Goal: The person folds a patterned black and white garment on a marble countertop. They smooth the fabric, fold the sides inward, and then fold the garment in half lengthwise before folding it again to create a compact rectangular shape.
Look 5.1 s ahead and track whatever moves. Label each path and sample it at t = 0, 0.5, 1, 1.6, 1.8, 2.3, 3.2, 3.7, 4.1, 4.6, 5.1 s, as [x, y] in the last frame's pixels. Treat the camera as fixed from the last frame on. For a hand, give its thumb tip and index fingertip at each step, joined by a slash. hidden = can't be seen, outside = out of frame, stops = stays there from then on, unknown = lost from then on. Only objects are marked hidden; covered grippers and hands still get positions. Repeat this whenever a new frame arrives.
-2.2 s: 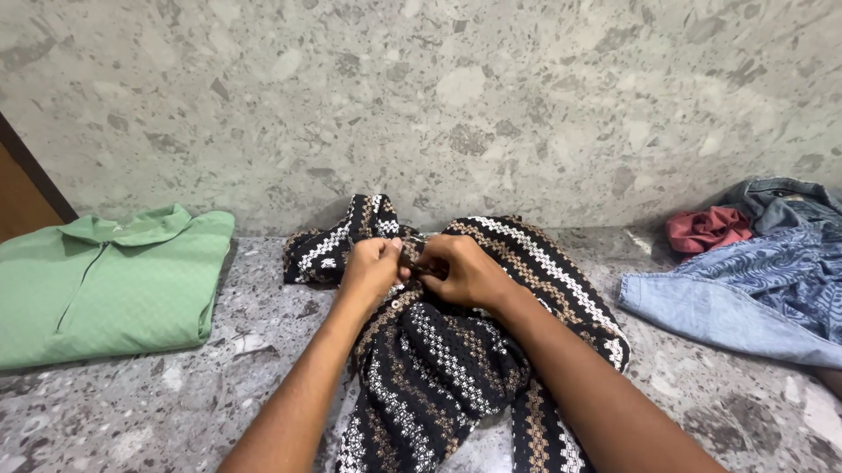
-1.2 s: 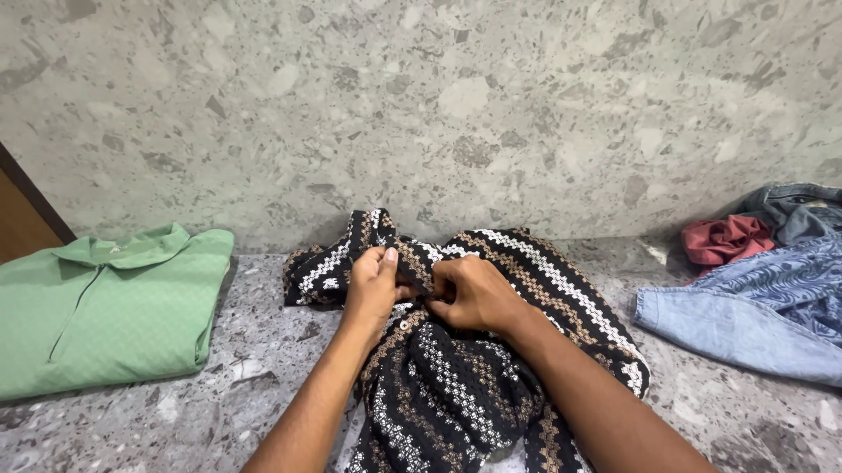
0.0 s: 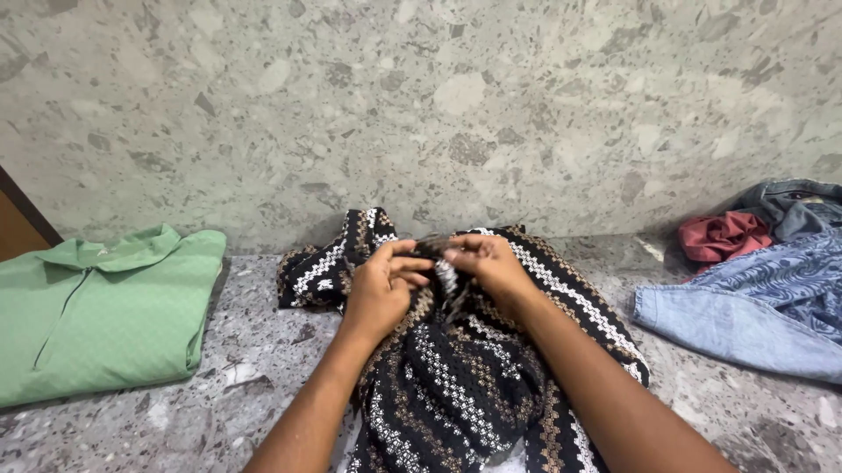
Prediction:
left hand: [399, 279]/[415, 246] [380, 267]/[375, 253] [395, 269]/[420, 245] [411, 279]/[407, 273] [404, 268]/[401, 255] [426, 294]/[424, 277] [421, 308]/[420, 293] [418, 315]/[418, 295] [417, 321]/[416, 307] [422, 317]/[422, 303] [376, 273]/[370, 293]
right hand: [446, 256]/[441, 250] [459, 253]/[462, 258] [447, 303]/[440, 293] [437, 293]/[434, 281] [439, 281]/[440, 267] [434, 291]/[434, 282] [431, 296]/[431, 295] [424, 303]/[431, 295] [432, 318]/[439, 317] [434, 315]/[442, 308] [443, 275]/[449, 273]

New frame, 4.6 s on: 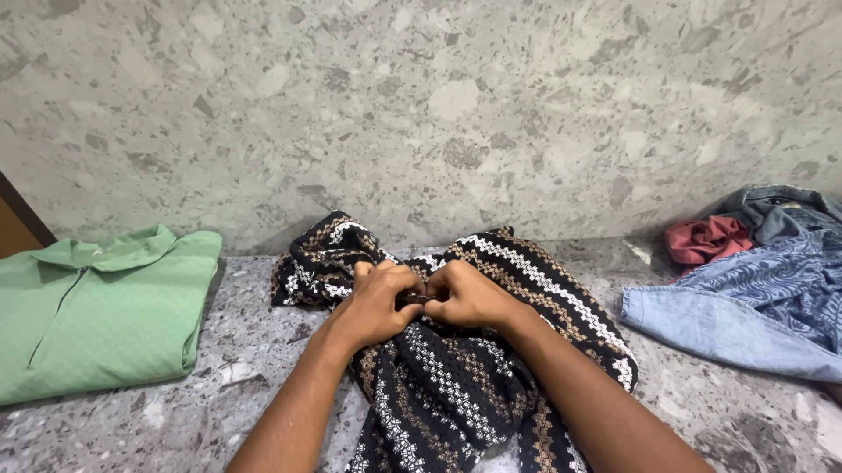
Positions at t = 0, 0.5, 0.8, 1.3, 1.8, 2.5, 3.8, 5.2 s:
left hand: [419, 313]/[419, 298] [374, 268]/[368, 288] [406, 271]/[400, 280] [394, 270]/[380, 279] [416, 276]/[412, 286] [412, 268]/[400, 296] [408, 289]/[419, 238] [410, 267]/[399, 253]
right hand: [432, 310]/[439, 304] [440, 271]/[446, 269] [435, 278]/[447, 275] [431, 284]/[447, 277] [434, 273]/[431, 275] [419, 289]/[416, 284] [430, 259]/[427, 253] [419, 284]/[423, 277]

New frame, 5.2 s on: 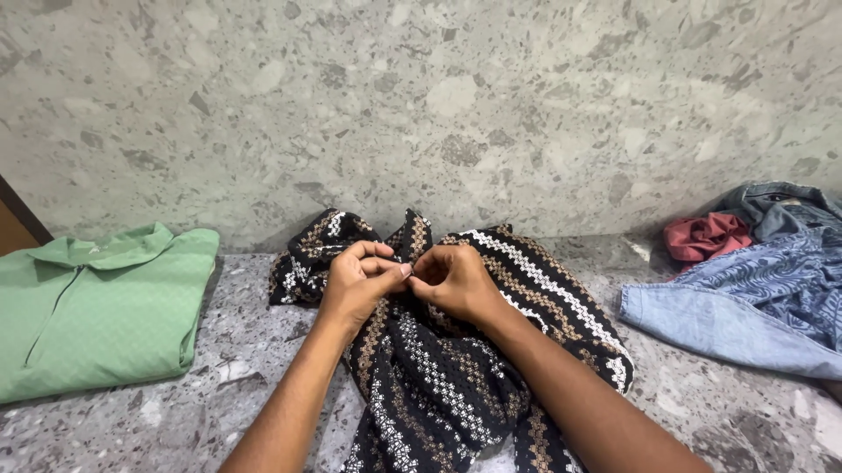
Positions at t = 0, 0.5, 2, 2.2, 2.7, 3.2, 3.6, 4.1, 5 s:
left hand: [403, 266]/[393, 251] [401, 259]/[396, 250] [385, 268]/[383, 263] [410, 276]/[410, 272] [393, 274]/[385, 271] [406, 281]/[403, 280] [409, 277]/[408, 276] [405, 273]/[403, 270] [403, 273]/[402, 270]
right hand: [413, 282]/[417, 276] [412, 271]/[417, 263] [427, 266]/[430, 267] [424, 258]/[427, 257] [433, 305]/[443, 297] [433, 262]/[436, 264] [418, 273]/[420, 270] [418, 273]/[412, 274] [410, 278]/[410, 277]

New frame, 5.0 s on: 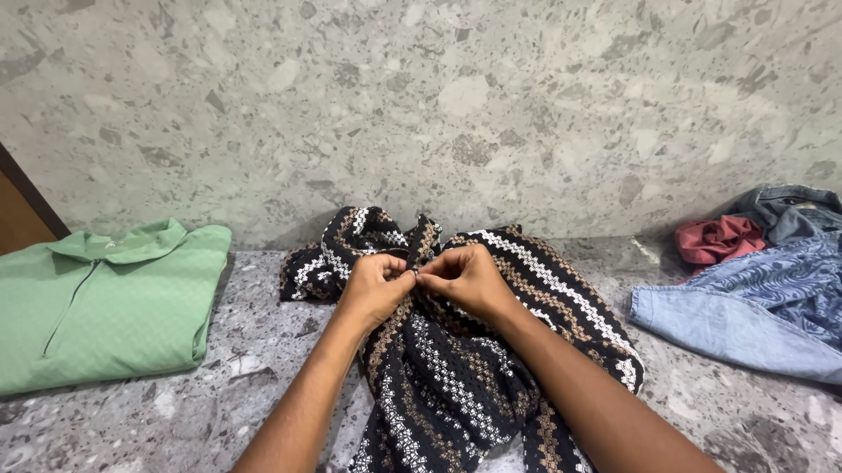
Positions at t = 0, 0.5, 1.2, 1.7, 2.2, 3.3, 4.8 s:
left hand: [413, 275]/[412, 271] [413, 279]/[410, 273] [400, 256]/[388, 251] [407, 320]/[384, 315] [439, 295]/[425, 295] [429, 284]/[426, 291] [428, 284]/[427, 292]
right hand: [420, 279]/[421, 278] [425, 279]/[425, 277] [434, 301]/[431, 290] [454, 292]/[443, 281] [452, 283]/[448, 268] [439, 285]/[438, 279] [434, 282]/[433, 266]

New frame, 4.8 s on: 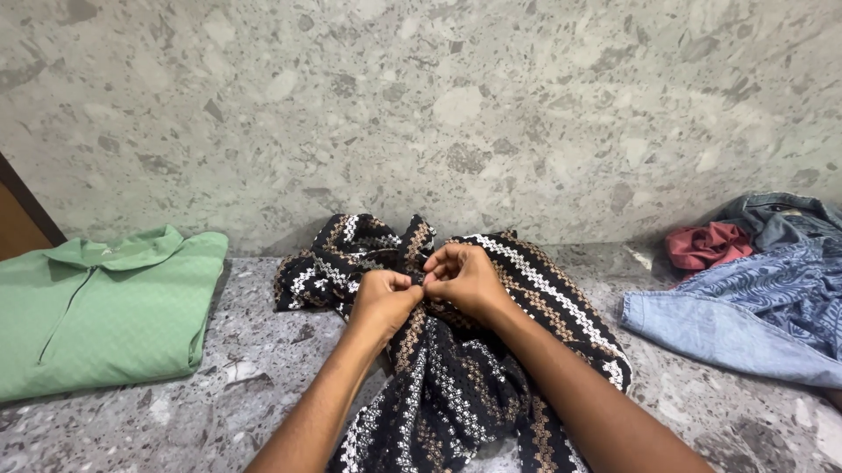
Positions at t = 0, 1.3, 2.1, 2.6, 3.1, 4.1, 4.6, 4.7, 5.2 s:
left hand: [422, 290]/[421, 297] [422, 286]/[417, 273] [406, 273]/[393, 285] [430, 265]/[424, 266] [439, 285]/[426, 284] [444, 284]/[434, 294] [445, 301]/[442, 299] [442, 296]/[440, 296] [437, 288]/[435, 288]
right hand: [428, 287]/[427, 272] [433, 285]/[437, 283] [429, 297]/[433, 293] [440, 278]/[438, 271] [447, 297]/[455, 302] [453, 285]/[452, 286] [455, 292]/[460, 287] [456, 287]/[455, 286] [456, 280]/[452, 286]

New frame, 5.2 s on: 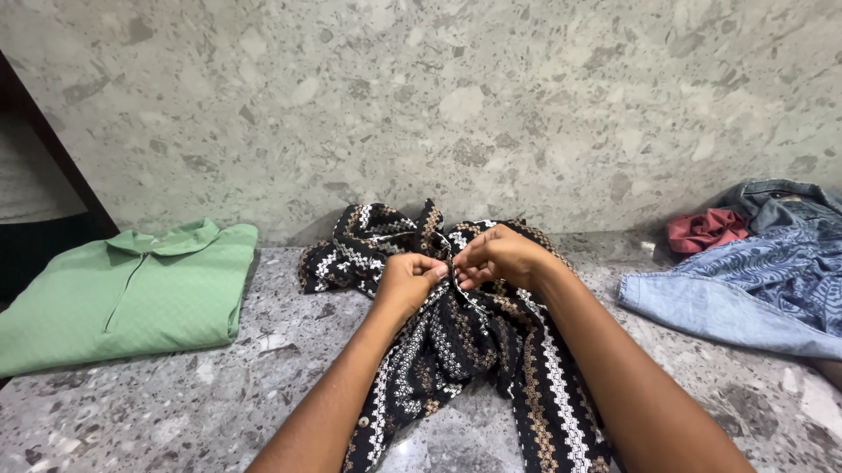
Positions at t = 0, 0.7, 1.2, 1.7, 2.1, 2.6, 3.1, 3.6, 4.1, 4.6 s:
black, white and brown patterned shirt: [453, 307] [453, 309] [453, 311] [475, 317] [558, 314] [648, 311] [646, 308] [645, 312] [648, 309] [647, 305]
left hand: [445, 269]/[444, 268] [442, 268]/[443, 273] [447, 274]/[434, 294] [475, 276]/[474, 283] [562, 277]/[557, 286] [664, 274]/[654, 272] [660, 275]/[650, 279] [657, 279]/[650, 286] [661, 273]/[662, 277] [670, 271]/[663, 267]
right hand: [461, 258]/[457, 263] [450, 275]/[451, 273] [452, 274]/[451, 275] [485, 276]/[490, 281] [574, 276]/[578, 279] [677, 274]/[678, 279] [673, 274]/[674, 278] [670, 280]/[671, 280] [672, 274]/[672, 278] [681, 268]/[681, 270]

